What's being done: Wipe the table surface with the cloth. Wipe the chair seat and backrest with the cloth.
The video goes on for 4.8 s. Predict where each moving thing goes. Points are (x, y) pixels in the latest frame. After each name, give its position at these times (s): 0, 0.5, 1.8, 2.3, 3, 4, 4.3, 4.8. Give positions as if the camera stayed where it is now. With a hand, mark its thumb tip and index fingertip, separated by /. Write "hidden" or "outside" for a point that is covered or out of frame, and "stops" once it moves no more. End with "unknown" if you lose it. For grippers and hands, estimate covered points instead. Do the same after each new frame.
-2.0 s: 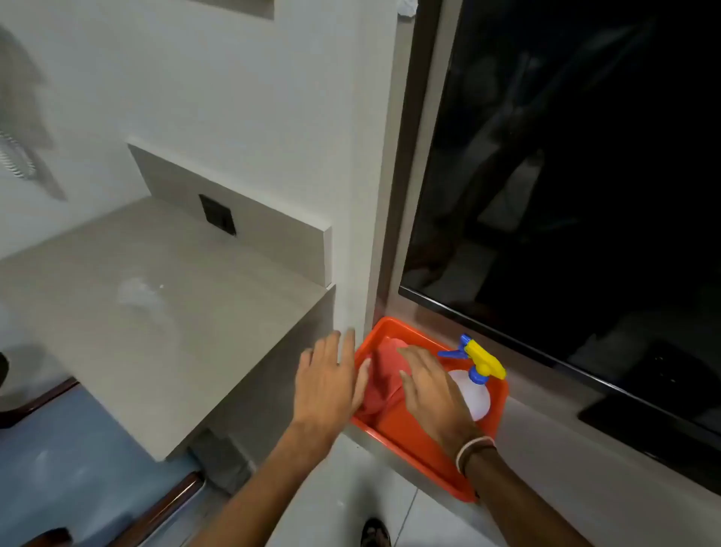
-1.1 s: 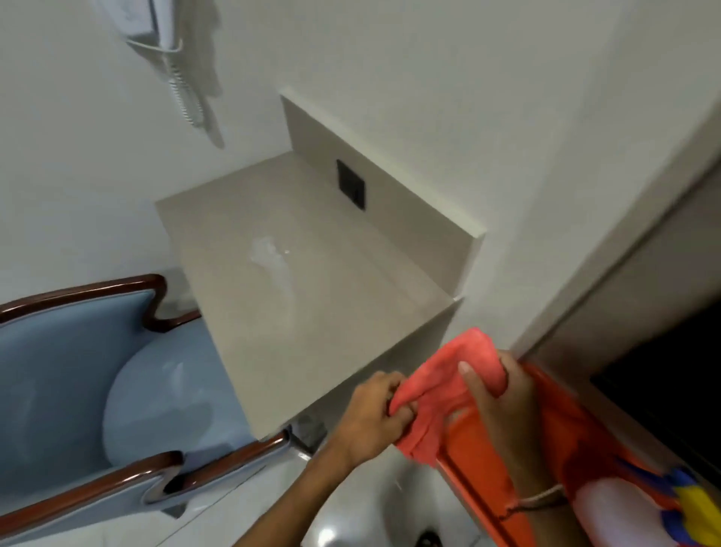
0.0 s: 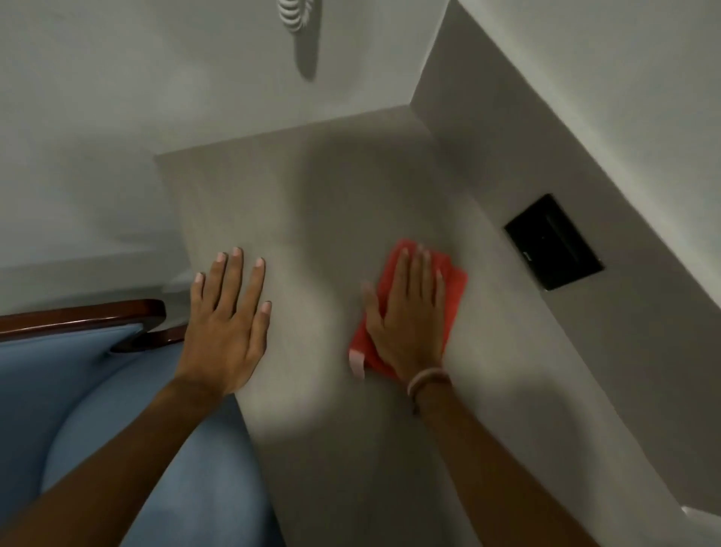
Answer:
red cleaning cloth: (408, 309) (347, 277) (314, 334) (382, 364) (229, 429) (184, 444) (209, 485) (136, 465)
left hand: (259, 305)/(252, 264) (262, 301)/(254, 257) (250, 297)/(232, 255) (111, 455)/(99, 410) (82, 479)/(65, 450) (78, 483)/(63, 452) (80, 482)/(65, 452) (128, 457)/(113, 429)
right hand: (369, 287)/(409, 255) (298, 282)/(320, 233) (292, 352)/(278, 298) (366, 362)/(378, 314) (218, 426)/(233, 386) (171, 447)/(160, 415) (212, 487)/(196, 453) (192, 401)/(200, 368)

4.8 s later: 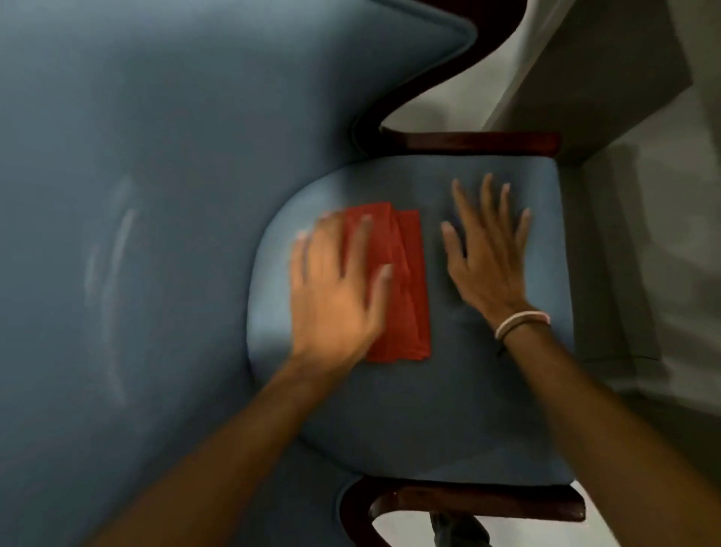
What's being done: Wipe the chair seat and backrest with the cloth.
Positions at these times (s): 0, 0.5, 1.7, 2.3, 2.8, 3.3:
red cleaning cloth: (383, 282) (343, 252) (474, 326) (92, 170) (273, 539) (161, 145)
left hand: (379, 266)/(359, 223) (373, 243)/(393, 212) (443, 265)/(390, 240) outside outside outside
right hand: (447, 228)/(463, 186) (446, 231)/(460, 189) (474, 248)/(404, 251) (98, 78)/(201, 109) (231, 461)/(264, 416) (219, 100)/(255, 156)

